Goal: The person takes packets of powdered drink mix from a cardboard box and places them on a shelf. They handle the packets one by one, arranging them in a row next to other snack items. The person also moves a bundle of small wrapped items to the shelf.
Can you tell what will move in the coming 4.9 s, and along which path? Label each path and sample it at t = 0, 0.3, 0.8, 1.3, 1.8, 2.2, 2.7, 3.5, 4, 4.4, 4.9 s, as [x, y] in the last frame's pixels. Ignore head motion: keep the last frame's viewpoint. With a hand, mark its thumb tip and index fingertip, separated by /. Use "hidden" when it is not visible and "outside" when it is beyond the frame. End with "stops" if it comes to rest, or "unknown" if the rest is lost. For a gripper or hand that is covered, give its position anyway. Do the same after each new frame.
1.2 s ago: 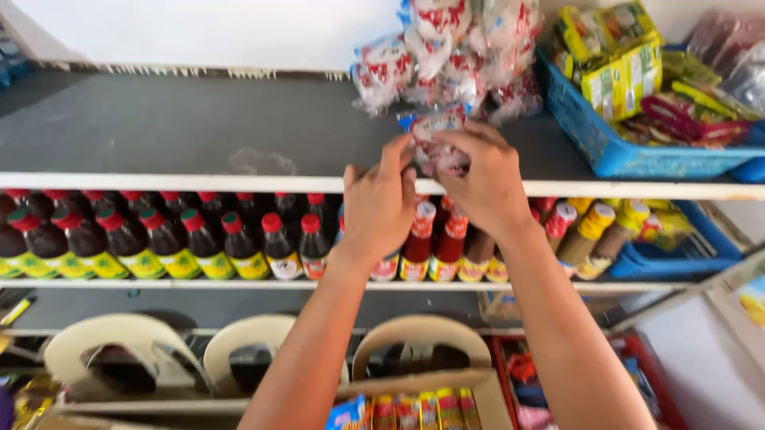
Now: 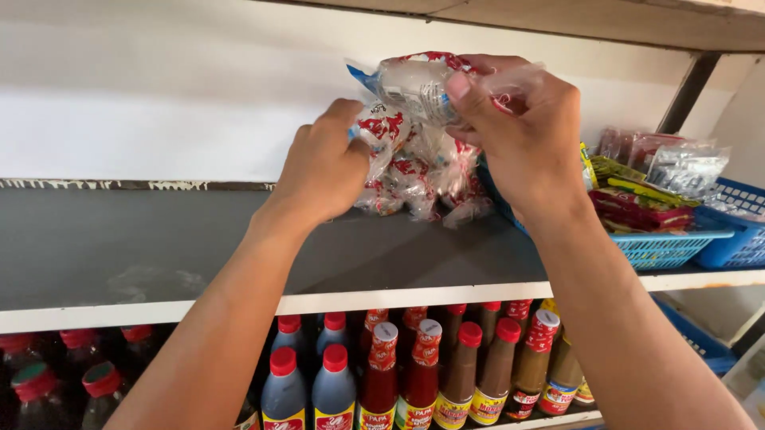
red and white plastic packet with blue edge: [436, 86] [385, 106] [412, 105] [409, 125] [412, 133] [391, 138] [387, 140] [402, 161] stops
red and white plastic packet with blue edge: hidden hidden hidden [500, 205] [507, 220] [489, 137] [449, 150] [450, 163] [447, 171] stops
left hand: [354, 143]/[356, 102] [403, 174]/[386, 113] [417, 155]/[426, 81] [422, 153]/[421, 113] [417, 160]/[418, 127] [403, 158]/[402, 128] [405, 165]/[406, 127] [301, 187]/[302, 186] [327, 186]/[330, 185] [325, 186]/[327, 183] [315, 197]/[320, 171]
right hand: [457, 82]/[454, 86] [396, 114]/[406, 86] [421, 132]/[433, 85] [452, 280]/[458, 223] [504, 257]/[513, 222] [511, 177]/[495, 161] [450, 170]/[449, 136] [451, 199]/[476, 137] [449, 162]/[470, 150] [453, 151]/[457, 151] [467, 156]/[466, 154]

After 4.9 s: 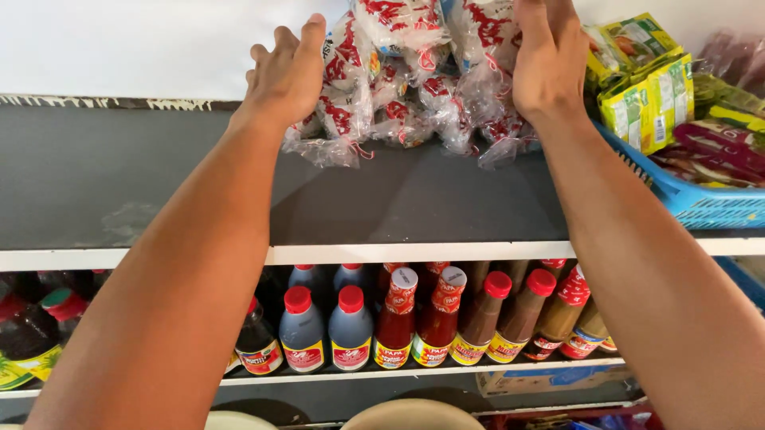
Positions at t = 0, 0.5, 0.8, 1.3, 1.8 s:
red and white plastic packet with blue edge: [488, 30] [507, 49] [507, 49] [507, 49] hidden
left hand: [309, 59]/[318, 19] outside [378, 195]/[341, 172] outside outside
right hand: [527, 4]/[526, 2] [537, 69]/[561, 57] [477, 252]/[503, 207] outside/[471, 387] outside

